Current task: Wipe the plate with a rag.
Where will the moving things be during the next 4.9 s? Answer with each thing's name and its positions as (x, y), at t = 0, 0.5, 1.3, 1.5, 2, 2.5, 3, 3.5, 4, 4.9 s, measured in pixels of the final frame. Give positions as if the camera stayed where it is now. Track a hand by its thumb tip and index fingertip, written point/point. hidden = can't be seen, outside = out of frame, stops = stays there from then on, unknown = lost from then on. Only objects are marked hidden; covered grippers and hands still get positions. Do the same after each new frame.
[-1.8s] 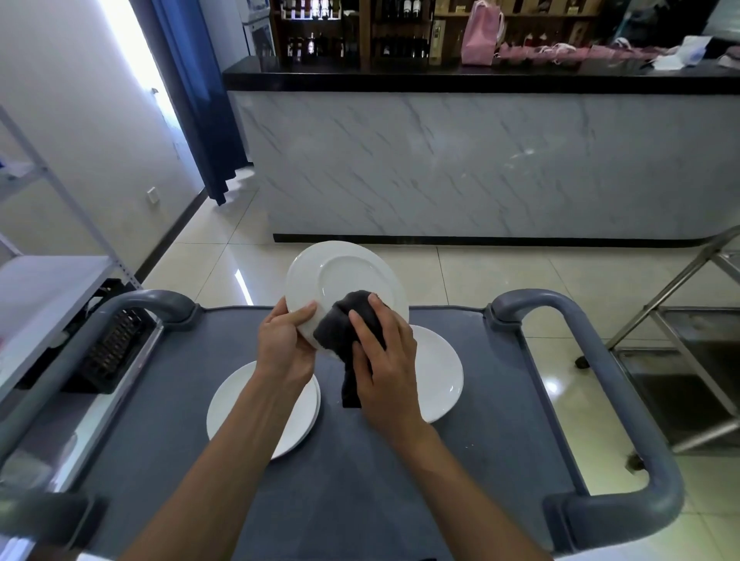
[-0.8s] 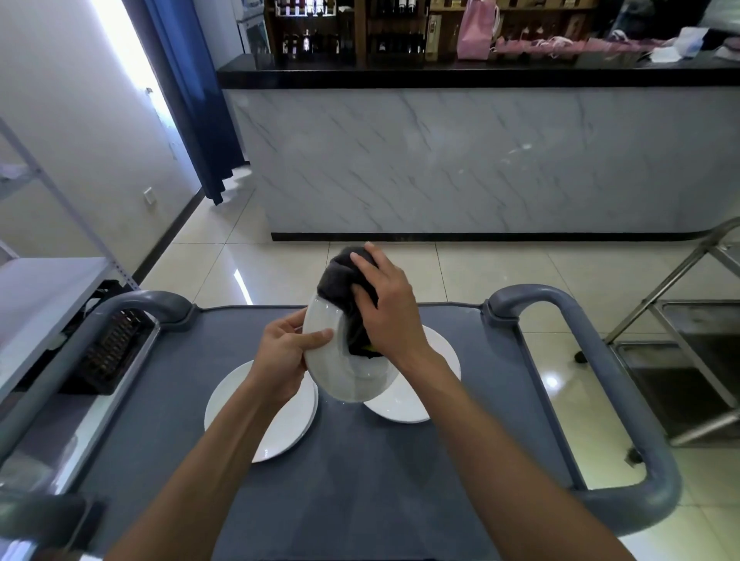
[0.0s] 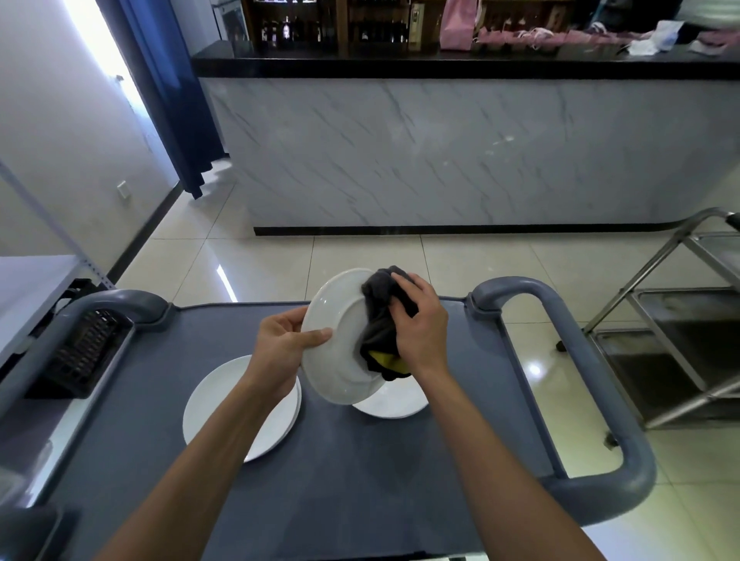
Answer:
dark gray and yellow rag: (383, 320) (441, 332) (448, 362) (444, 367) (441, 380) (421, 384) (362, 374) (275, 387) (244, 409) (229, 412)
round white plate: (348, 335) (389, 311) (381, 344) (380, 350) (380, 361) stops
left hand: (331, 334)/(334, 313) (361, 328)/(381, 314) (362, 391)/(396, 375) (375, 403)/(399, 383) (384, 412)/(396, 402) (384, 402)/(386, 394) (317, 394)/(323, 390) (243, 411)/(244, 405) (199, 412)/(191, 397) (200, 406)/(200, 406)
right hand: (392, 298)/(390, 275) (456, 310)/(458, 285) (462, 340)/(464, 316) (457, 345)/(457, 322) (455, 360)/(454, 337) (434, 364)/(430, 343) (374, 359)/(366, 338) (288, 370)/(275, 349) (254, 398)/(242, 379) (234, 426)/(244, 387)

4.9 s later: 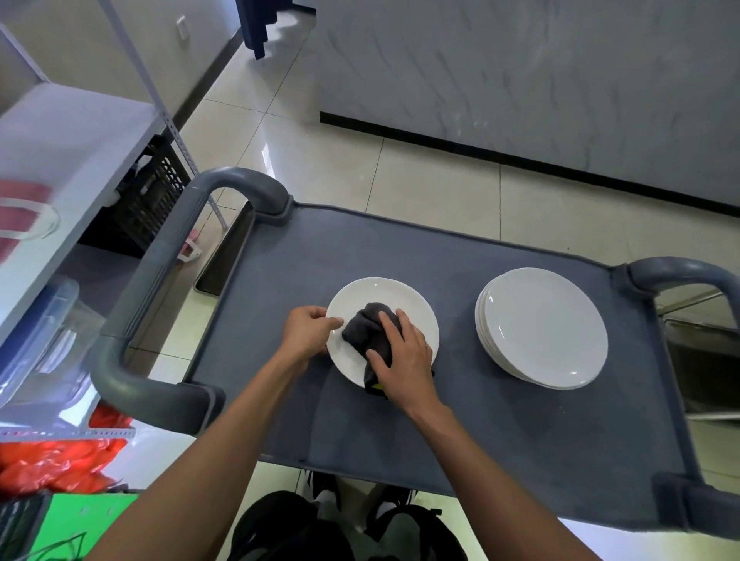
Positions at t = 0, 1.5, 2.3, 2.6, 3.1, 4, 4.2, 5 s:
dark gray and yellow rag: (367, 335) (388, 287) (532, 230) (555, 251) (591, 269) (620, 211) (594, 237) (625, 223)
round white plate: (382, 331) (411, 318) (495, 255) (541, 217) (570, 215) (617, 272) (618, 272) (592, 251)
left hand: (338, 323)/(336, 322) (364, 330)/(381, 313) (446, 280)/(457, 259) (494, 258)/(500, 229) (529, 257)/(533, 231) (568, 295)/(580, 274) (564, 297)/(582, 278) (546, 291)/(553, 264)
right hand: (373, 351)/(383, 313) (407, 294)/(405, 262) (556, 235)/(560, 201) (577, 260)/(592, 224) (609, 282)/(629, 246) (649, 212)/(651, 175) (623, 237)/(617, 200) (655, 224)/(659, 189)

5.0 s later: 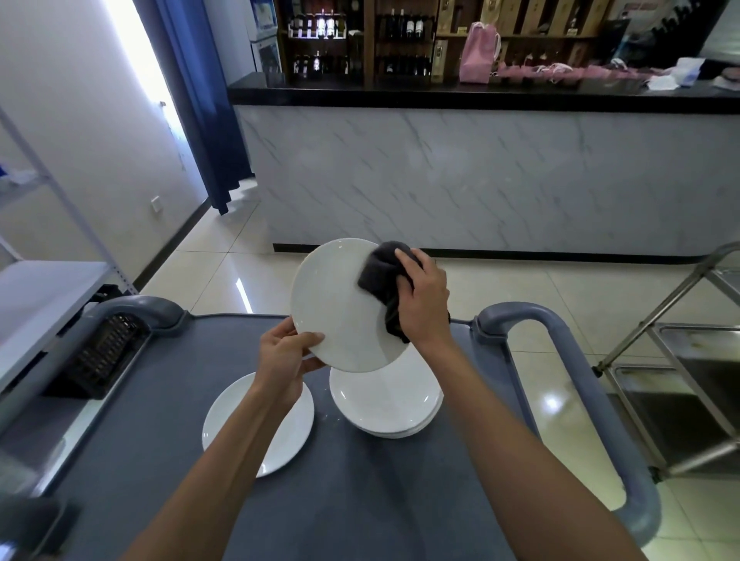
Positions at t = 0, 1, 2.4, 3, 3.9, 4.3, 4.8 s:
dark gray and yellow rag: (385, 281) (372, 325) (388, 310) (391, 319) (382, 336) (378, 359) (350, 348)
round white plate: (353, 304) (348, 291) (358, 339) (350, 330) (341, 334) (339, 330) (339, 328)
left hand: (321, 341)/(322, 319) (313, 321)/(313, 306) (316, 348)/(325, 326) (316, 333)/(322, 320) (309, 345)/(326, 356) (291, 334)/(304, 331) (308, 331)/(311, 318)
right hand: (404, 277)/(399, 253) (389, 331)/(389, 301) (399, 312)/(401, 268) (407, 325)/(399, 283) (400, 327)/(385, 308) (404, 346)/(377, 328) (375, 349)/(357, 307)

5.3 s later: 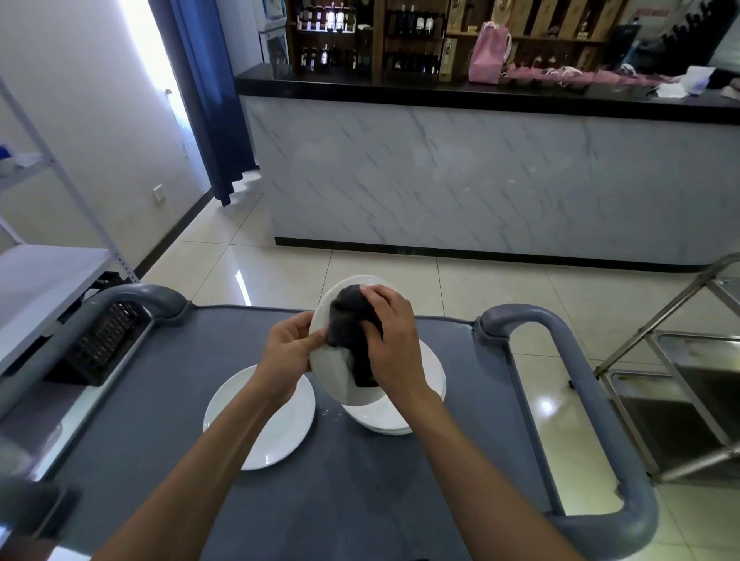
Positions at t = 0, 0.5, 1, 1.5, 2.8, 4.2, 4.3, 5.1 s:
dark gray and yellow rag: (351, 325) (347, 314) (359, 304) (393, 304) (329, 339) (351, 279) (360, 283) (384, 320)
round white plate: (353, 340) (353, 346) (356, 341) (355, 328) (332, 287) (348, 314) (349, 316) (336, 285)
left hand: (328, 328)/(337, 320) (329, 331)/(337, 322) (331, 332)/(340, 317) (313, 322)/(319, 305) (287, 301)/(293, 289) (312, 313)/(320, 302) (311, 315)/(319, 302) (296, 289)/(302, 275)
right hand: (370, 321)/(364, 288) (366, 308)/(362, 278) (379, 295)/(372, 269) (402, 278)/(397, 260) (343, 336)/(339, 307) (362, 257)/(361, 237) (369, 258)/(370, 240) (385, 295)/(400, 276)

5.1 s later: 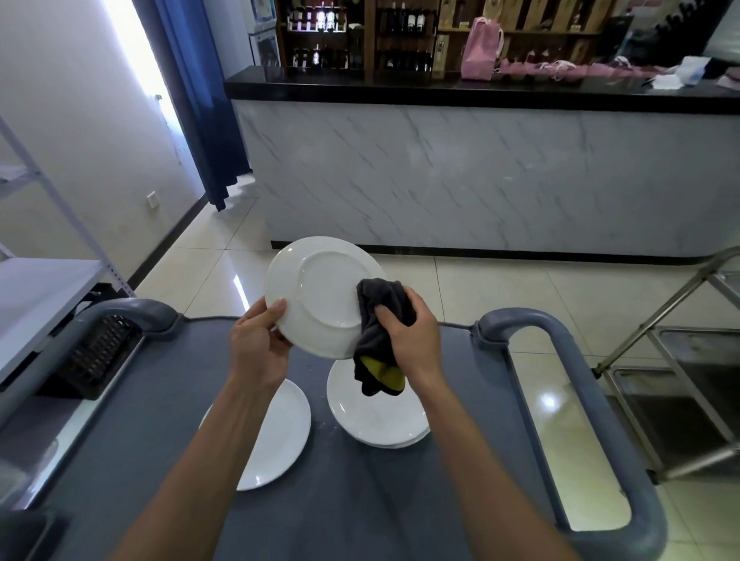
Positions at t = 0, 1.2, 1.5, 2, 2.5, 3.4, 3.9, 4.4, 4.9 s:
dark gray and yellow rag: (377, 333) (436, 354) (444, 366) (445, 384) (454, 402) (432, 408) (374, 401) (280, 416) (252, 443)
round white plate: (327, 297) (396, 326) (389, 340) (380, 364) (383, 374) (378, 385) stops
left hand: (285, 304)/(290, 289) (371, 335)/(383, 330) (370, 356)/(383, 353) (378, 398)/(390, 397) (390, 425)/(391, 420) (377, 436)/(385, 432) (336, 418)/(338, 415) (228, 421)/(231, 406) (206, 438)/(206, 432)
right hand: (377, 307)/(393, 287) (442, 337)/(457, 301) (451, 352)/(462, 316) (452, 370)/(460, 336) (463, 390)/(469, 357) (440, 397)/(443, 365) (385, 395)/(382, 360) (287, 409)/(287, 373) (261, 438)/(261, 404)

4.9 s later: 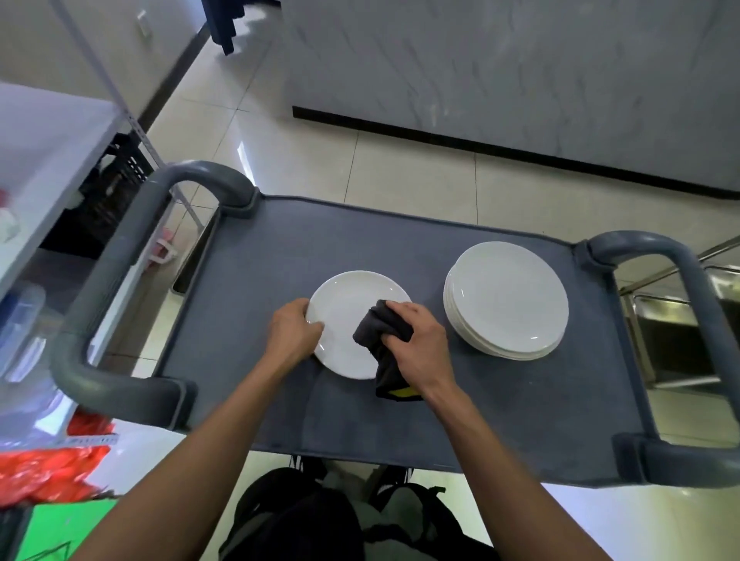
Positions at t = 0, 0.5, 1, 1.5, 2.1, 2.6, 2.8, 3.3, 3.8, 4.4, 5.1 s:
dark gray and yellow rag: (380, 342) (364, 332) (351, 328) (340, 325) (360, 238) (479, 172) (521, 170) (557, 210) (532, 231) (553, 182) (580, 219)
round white plate: (358, 324) (356, 327) (362, 333) (364, 339) (389, 280) (458, 231) (488, 218) (543, 197) (560, 198) (575, 247) (535, 221)
left hand: (317, 329)/(317, 323) (318, 327)/(314, 322) (317, 335)/(328, 323) (318, 349)/(337, 328) (335, 298)/(350, 268) (409, 261)/(423, 229) (435, 250)/(450, 215) (490, 234)/(499, 200) (510, 238)/(521, 205) (510, 271)/(532, 239) (484, 256)/(494, 220)
right hand: (389, 339)/(386, 305) (377, 329)/(375, 297) (352, 356)/(362, 317) (346, 351)/(346, 318) (374, 262)/(372, 225) (490, 198)/(500, 152) (531, 198)/(541, 151) (561, 236)/(579, 197) (535, 251)/(554, 208) (563, 208)/(575, 158) (581, 236)/(602, 195)

